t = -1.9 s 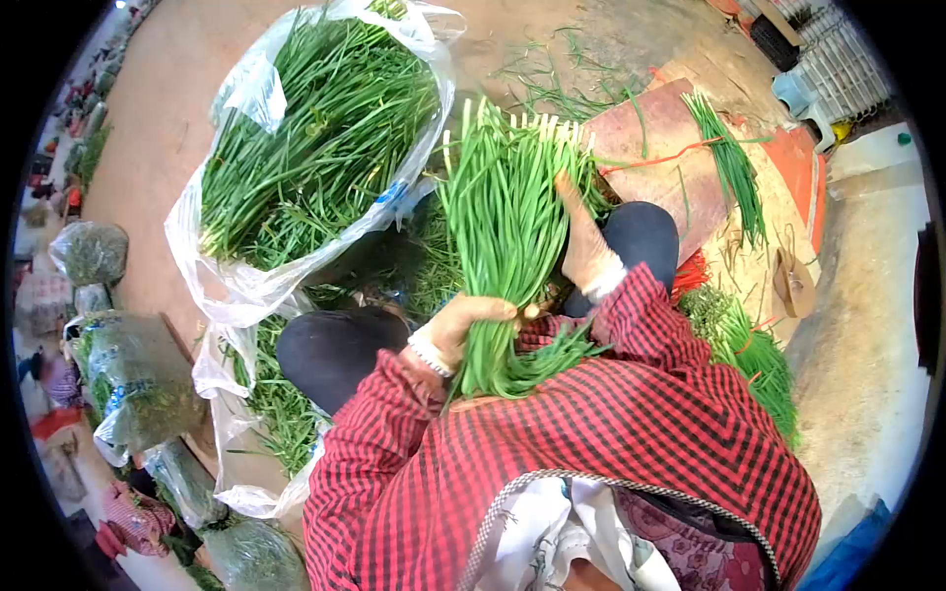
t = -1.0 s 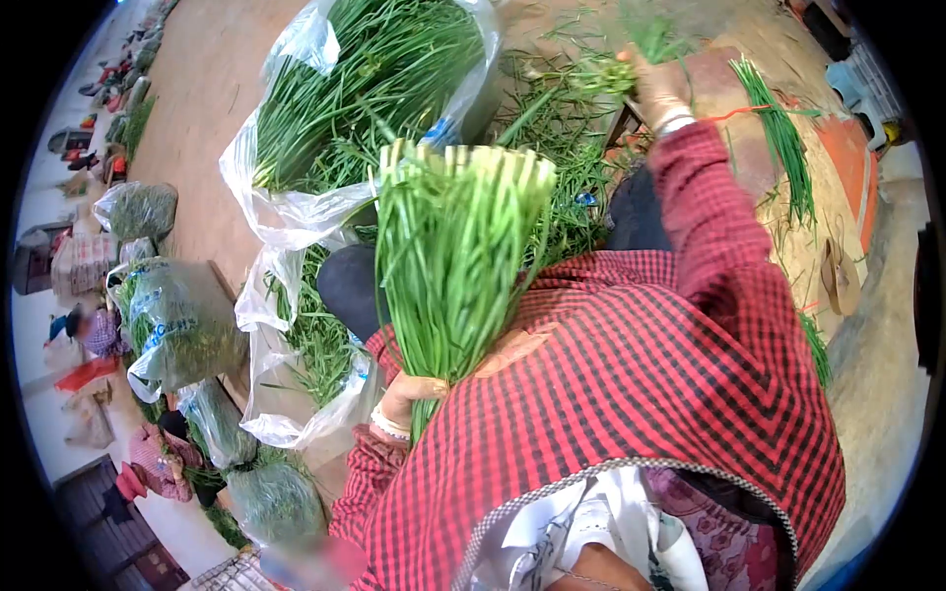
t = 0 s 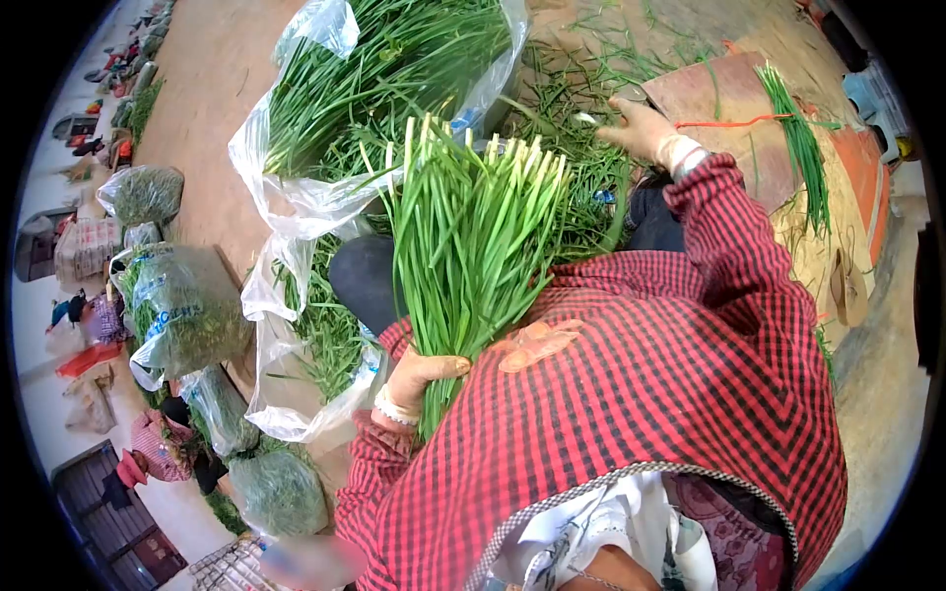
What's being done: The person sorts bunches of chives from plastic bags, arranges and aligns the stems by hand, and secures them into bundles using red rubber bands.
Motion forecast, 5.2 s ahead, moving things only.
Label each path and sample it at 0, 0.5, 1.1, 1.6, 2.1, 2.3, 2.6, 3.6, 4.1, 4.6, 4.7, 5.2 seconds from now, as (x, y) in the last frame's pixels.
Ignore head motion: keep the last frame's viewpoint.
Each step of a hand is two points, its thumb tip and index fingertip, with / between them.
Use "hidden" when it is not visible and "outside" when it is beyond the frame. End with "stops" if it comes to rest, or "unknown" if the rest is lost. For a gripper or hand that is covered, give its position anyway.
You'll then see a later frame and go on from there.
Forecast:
bunch of green chives: (466, 244) (496, 244) (498, 232) (495, 228) (487, 237) (483, 232) (476, 248) (482, 249) (471, 256) stops
left hand: (464, 364)/(468, 323) (479, 366)/(485, 324) (480, 359)/(484, 310) (477, 359)/(480, 308) (475, 359)/(477, 312) (473, 356)/(474, 314) (460, 366)/(465, 323) (471, 365)/(479, 321) (461, 358)/(462, 319) (423, 348)/(414, 294) (426, 344)/(415, 281) (412, 346)/(407, 274)
right hand: (593, 119)/(593, 100) (535, 136)/(534, 129) (536, 130)/(536, 131) (564, 184)/(563, 152) (557, 183)/(560, 179) (561, 167)/(561, 161) (577, 106)/(580, 60) (524, 180)/(513, 167) (510, 181)/(506, 146) (564, 135)/(578, 141) (538, 172)/(563, 169) (549, 189)/(555, 177)

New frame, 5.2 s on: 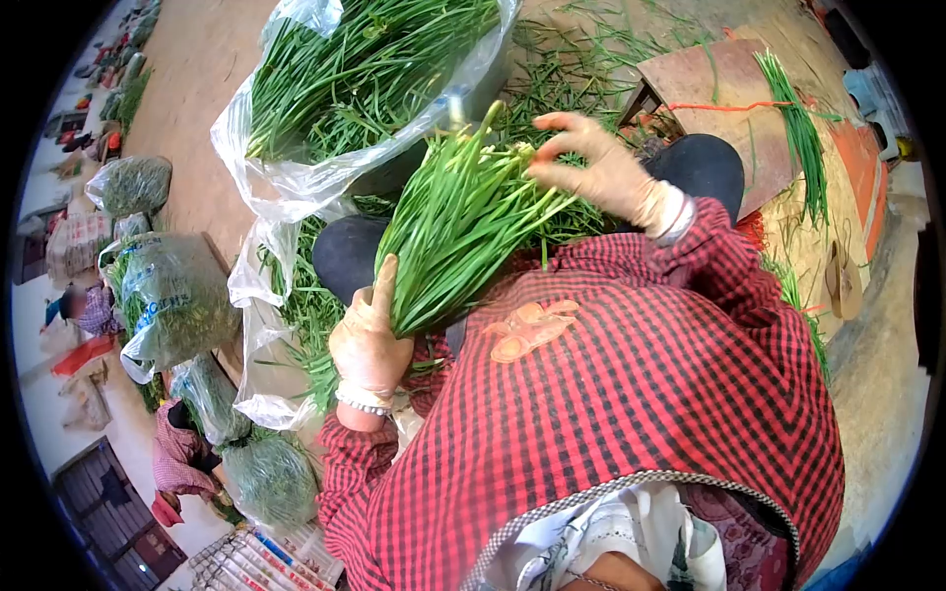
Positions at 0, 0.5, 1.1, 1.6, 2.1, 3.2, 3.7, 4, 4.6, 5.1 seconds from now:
bunch of green chives: (455, 233) (444, 230) (440, 225) (432, 225) (436, 241) (463, 273) (468, 277) (475, 287) stops
left hand: (397, 332)/(390, 258) (393, 319)/(380, 252) (391, 315)/(372, 253) (382, 317)/(364, 256) (375, 328)/(370, 268) (389, 349)/(395, 300) (390, 342)/(401, 297) (396, 335)/(407, 296) stops
right hand: (540, 168)/(547, 156) (536, 172)/(529, 160) (526, 253)/(522, 242) (540, 188)/(540, 194) (591, 148)/(592, 145) (612, 147)/(609, 125) (502, 231)/(503, 218) (546, 256)/(548, 239) (527, 225)/(504, 187) (565, 260)/(566, 252)

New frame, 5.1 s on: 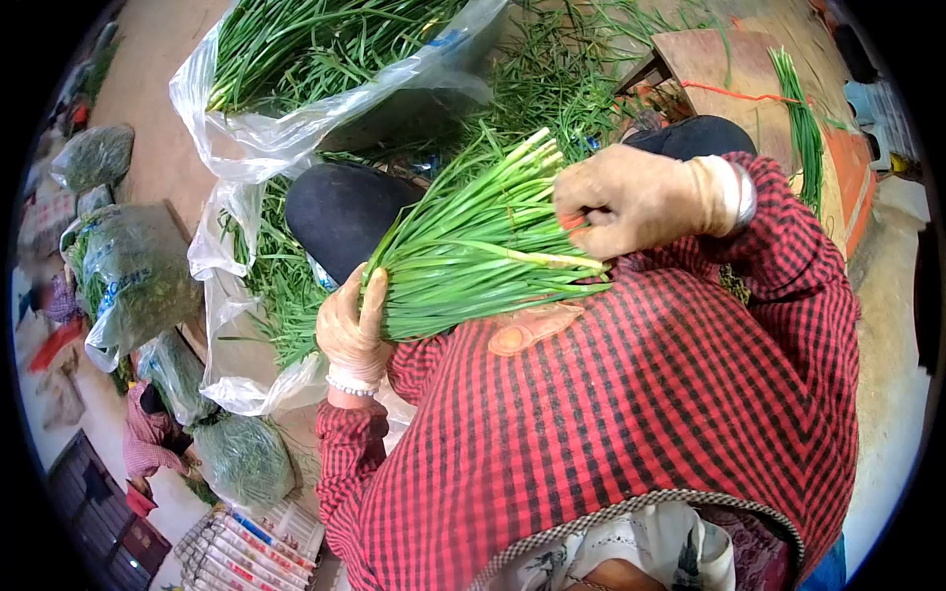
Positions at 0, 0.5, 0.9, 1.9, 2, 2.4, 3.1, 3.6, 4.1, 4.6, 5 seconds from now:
bunch of green chives: (464, 251) (462, 242) (461, 245) (463, 226) (459, 219) (410, 158) (447, 192) (448, 180) (434, 45) (683, 38) (646, 90)
left hand: (379, 308)/(383, 267) (391, 305)/(373, 264) (385, 307)/(372, 262) (389, 297)/(375, 241) (389, 290)/(369, 233) (399, 319)/(388, 255) (430, 344)/(432, 286) (438, 334)/(435, 272) (453, 233)/(433, 160) (679, 175)/(614, 32) (623, 69)/outside
right hand: (582, 235)/(580, 225) (617, 137)/(605, 101) (533, 168)/(529, 154) (608, 139)/(606, 78) (570, 170)/(549, 126) (635, 118)/(628, 103) (656, 72)/(649, 61) (634, 11)/outside (645, 65)/(532, 36) (697, 38)/(632, 12) (639, 157)/(651, 49)

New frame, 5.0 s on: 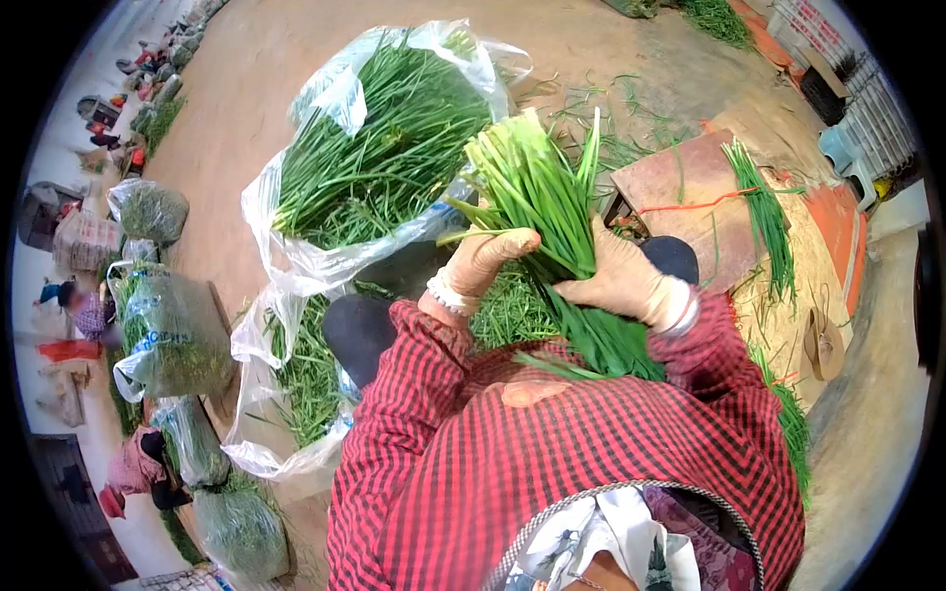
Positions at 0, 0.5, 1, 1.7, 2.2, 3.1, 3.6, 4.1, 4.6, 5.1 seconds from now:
bunch of green chives: (559, 236) (500, 275) (489, 289) (507, 295) (506, 299) (782, 104) (684, 213) (680, 225) (673, 217) (635, 167)
left hand: (522, 232)/(519, 171) (413, 227)/(446, 177) (432, 236)/(450, 174) (432, 238)/(457, 174) (408, 235)/(425, 184) outside (681, 203)/(675, 199) (646, 193)/(643, 197) (633, 174)/(626, 169) (274, 237)/(281, 228)
right hand: (561, 283)/(570, 203) (522, 323)/(539, 226) (483, 292)/(489, 251) (473, 204)/(475, 204) (520, 219)/(518, 223) (695, 123)/(780, 15) (664, 194)/(702, 161) (664, 187)/(696, 160) (661, 189)/(691, 162) (415, 165)/(386, 127)

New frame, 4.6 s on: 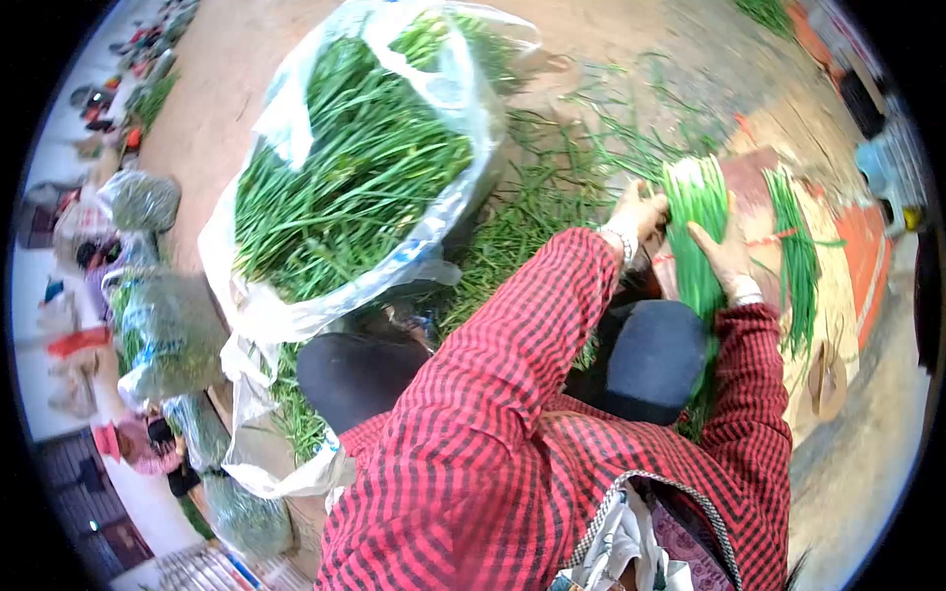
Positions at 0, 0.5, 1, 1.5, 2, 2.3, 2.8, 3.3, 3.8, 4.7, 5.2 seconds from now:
bunch of green chives: (699, 259) (664, 223) stops
bunch of green chives: hidden (268, 212) (259, 182) (240, 197) (206, 236) (283, 87) (340, 375) (582, 331) (555, 297) (493, 376) (431, 450)
left hand: (659, 200)/(651, 189) (238, 281)/(246, 267) (198, 273)/(194, 260) (210, 281)/(215, 268) (174, 257)/(181, 211) (205, 233)/(200, 198) (319, 327)/(330, 279) (528, 295)/(572, 300) (583, 320)/(613, 334) (478, 455)/(494, 425) (396, 519)/(407, 488)
right hand: (691, 226)/(732, 191) (366, 222)/(322, 177) (255, 242)/(241, 201) (239, 245)/(228, 216) (215, 252)/(201, 196) unknown

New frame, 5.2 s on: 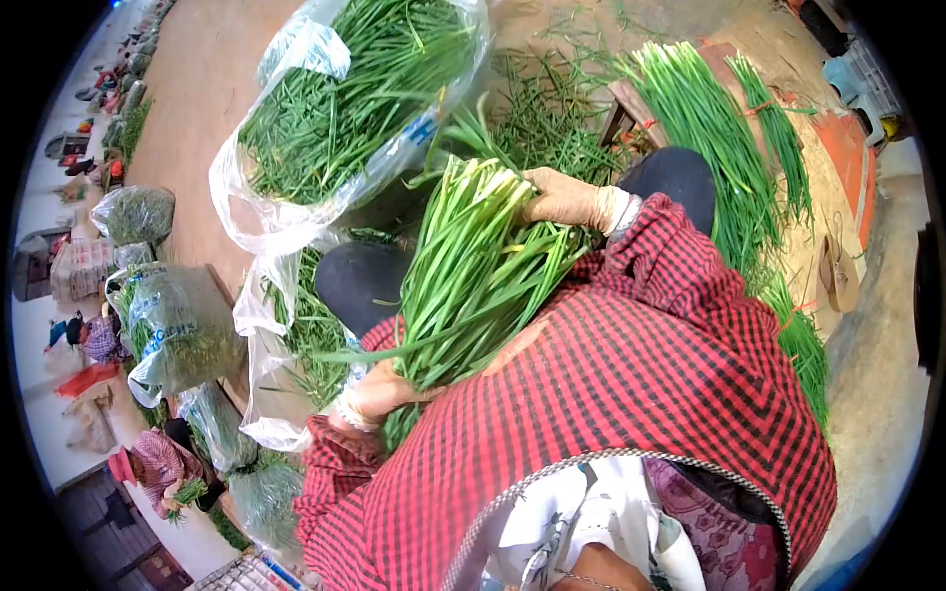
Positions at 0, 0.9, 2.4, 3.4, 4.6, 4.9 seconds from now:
bunch of green chives: (470, 281) (448, 270) (440, 273) (436, 269) (449, 275) (432, 280)
left hand: (438, 391)/(447, 353) (449, 377)/(452, 344) (423, 379)/(431, 343) (440, 360)/(439, 321) (417, 362)/(417, 313) (378, 360)/(390, 295)
right hand: (512, 212)/(491, 192) (499, 245)/(489, 200) (564, 151)/(563, 127) (466, 214)/(472, 210) (490, 199)/(476, 184) (525, 221)/(518, 214)

